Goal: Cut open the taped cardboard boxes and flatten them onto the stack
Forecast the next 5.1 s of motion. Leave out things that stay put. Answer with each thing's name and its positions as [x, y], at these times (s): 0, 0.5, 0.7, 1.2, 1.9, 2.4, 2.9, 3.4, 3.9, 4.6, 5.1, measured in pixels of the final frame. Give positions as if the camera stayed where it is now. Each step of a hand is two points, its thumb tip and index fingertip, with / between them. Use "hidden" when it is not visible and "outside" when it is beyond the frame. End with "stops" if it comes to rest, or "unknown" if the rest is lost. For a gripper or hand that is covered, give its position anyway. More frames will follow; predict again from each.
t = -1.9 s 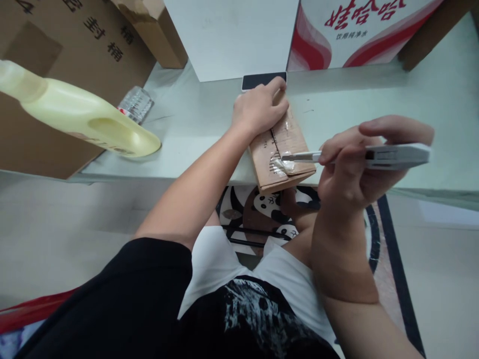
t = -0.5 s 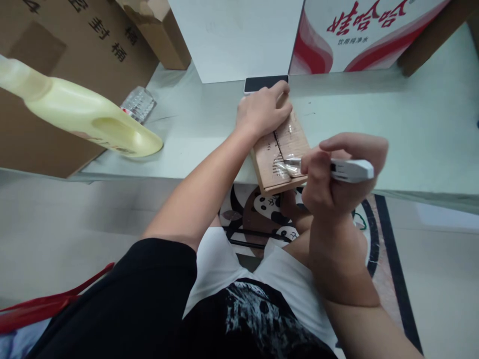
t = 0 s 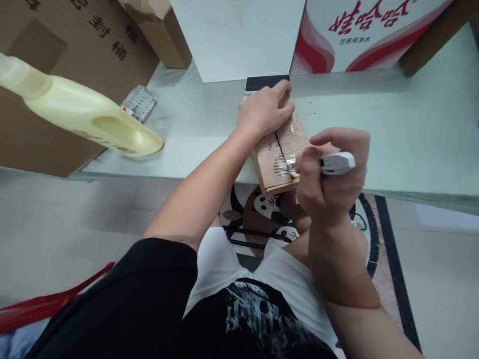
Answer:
small taped cardboard box: [280, 150] [281, 150] [283, 150] [282, 149] [278, 138] [280, 139] [279, 140] [280, 141] [281, 142] stops
white utility knife: [326, 164] [335, 167] [344, 168] [341, 160] [351, 161] [346, 181] [355, 180] [360, 180] [366, 181] [369, 184] [453, 195]
left hand: [290, 102]/[292, 95] [293, 103]/[294, 97] [295, 103]/[295, 97] [301, 100]/[301, 95] [289, 166]/[284, 131] [293, 166]/[283, 132] [293, 164]/[283, 133] [294, 163]/[282, 135] [292, 162]/[282, 136] [287, 158]/[281, 135] [287, 156]/[280, 135]
right hand: [312, 153]/[311, 145] [319, 154]/[316, 150] [317, 151]/[315, 145] [319, 145]/[320, 147] [301, 160]/[301, 167] [307, 170]/[310, 188] [313, 170]/[316, 187] [319, 171]/[322, 190] [320, 173]/[330, 193] [332, 172]/[339, 196] [371, 170]/[363, 192]

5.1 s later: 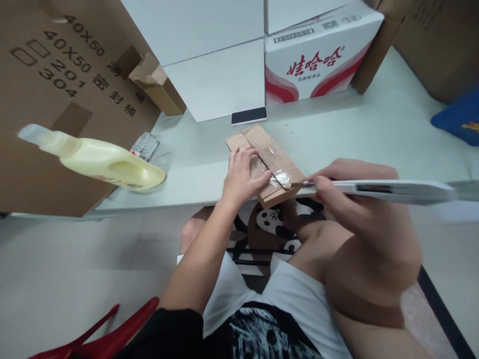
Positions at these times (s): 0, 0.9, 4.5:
small taped cardboard box: [265, 164] [248, 164] [253, 154]
white utility knife: [367, 188] [282, 176] [316, 147]
left hand: [269, 173]/[260, 156] [248, 179]/[240, 167] [244, 185]/[235, 170]
right hand: [315, 177]/[315, 194] [268, 187]/[264, 169] [291, 162]/[298, 161]

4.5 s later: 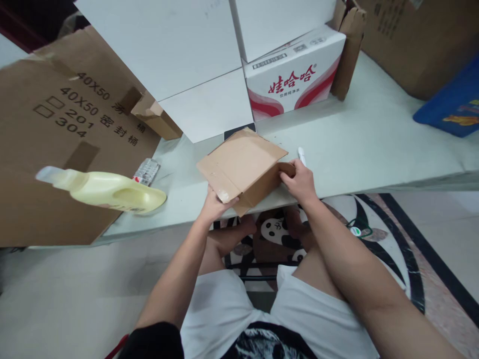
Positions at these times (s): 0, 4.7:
small taped cardboard box: [244, 170] [368, 56]
left hand: [238, 199]/[229, 185] [214, 150]/[219, 155]
right hand: [280, 173]/[287, 171] [341, 88]/[349, 74]

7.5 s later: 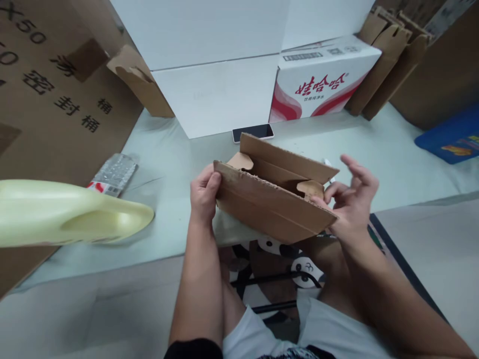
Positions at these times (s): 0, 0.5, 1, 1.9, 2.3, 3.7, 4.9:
white utility knife: [328, 165] [328, 165] [328, 165] [335, 175] [325, 177] [343, 233] [341, 233]
small taped cardboard box: [273, 191] [263, 207] [267, 160] [311, 174] [313, 176] [291, 178] [295, 180]
left hand: [217, 170]/[227, 171] [226, 177]/[229, 170] [202, 168]/[224, 178] [271, 197]/[276, 179] stops
right hand: [311, 201]/[345, 167] [325, 210]/[295, 192] [317, 245]/[283, 212] [321, 181]/[321, 170] [327, 182]/[324, 180] [309, 211]/[308, 211] [307, 211]/[305, 213]

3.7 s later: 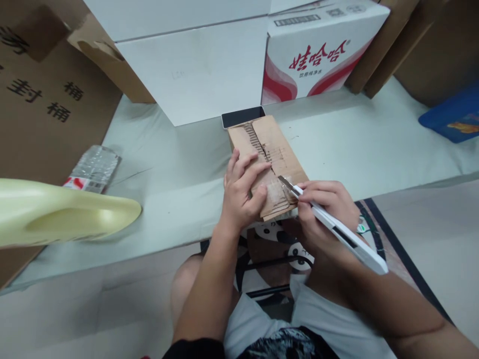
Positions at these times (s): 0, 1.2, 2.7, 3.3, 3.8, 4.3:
white utility knife: [333, 225] [329, 225] [403, 278] [301, 168] hidden hidden
small taped cardboard box: [267, 165] [268, 166] [273, 168] [248, 163] [250, 158] [274, 147]
left hand: [264, 185]/[268, 167] [263, 185]/[268, 167] [260, 184]/[265, 166] [226, 174]/[224, 163] [204, 173]/[217, 164] [242, 184]/[227, 179]
right hand: [298, 201]/[297, 201] [296, 201]/[294, 203] [367, 258]/[347, 242] [300, 177]/[303, 162] [289, 190]/[286, 160] [283, 180]/[294, 161]

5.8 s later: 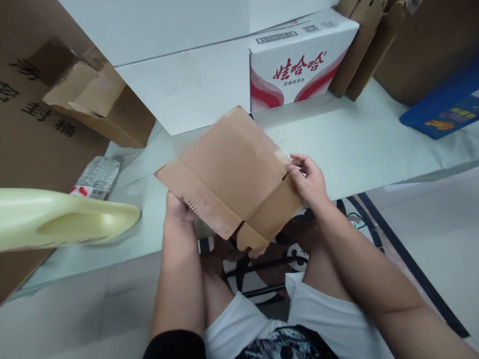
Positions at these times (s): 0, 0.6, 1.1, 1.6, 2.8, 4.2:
small taped cardboard box: [232, 182] [235, 142] outside [399, 40] hidden hidden
open brown cardboard box: [105, 106] [105, 106] [105, 106] [105, 106] [97, 114] [239, 175]
left hand: [178, 171]/[190, 173] [174, 164]/[190, 166] [223, 166]/[224, 171] [223, 164]/[224, 170] [130, 189]/[133, 210] [176, 167]/[189, 168]
right hand: [288, 165]/[289, 158] [295, 174]/[295, 176] [471, 124]/[462, 133] [369, 93]/[376, 80] [74, 134]/[97, 132] unknown

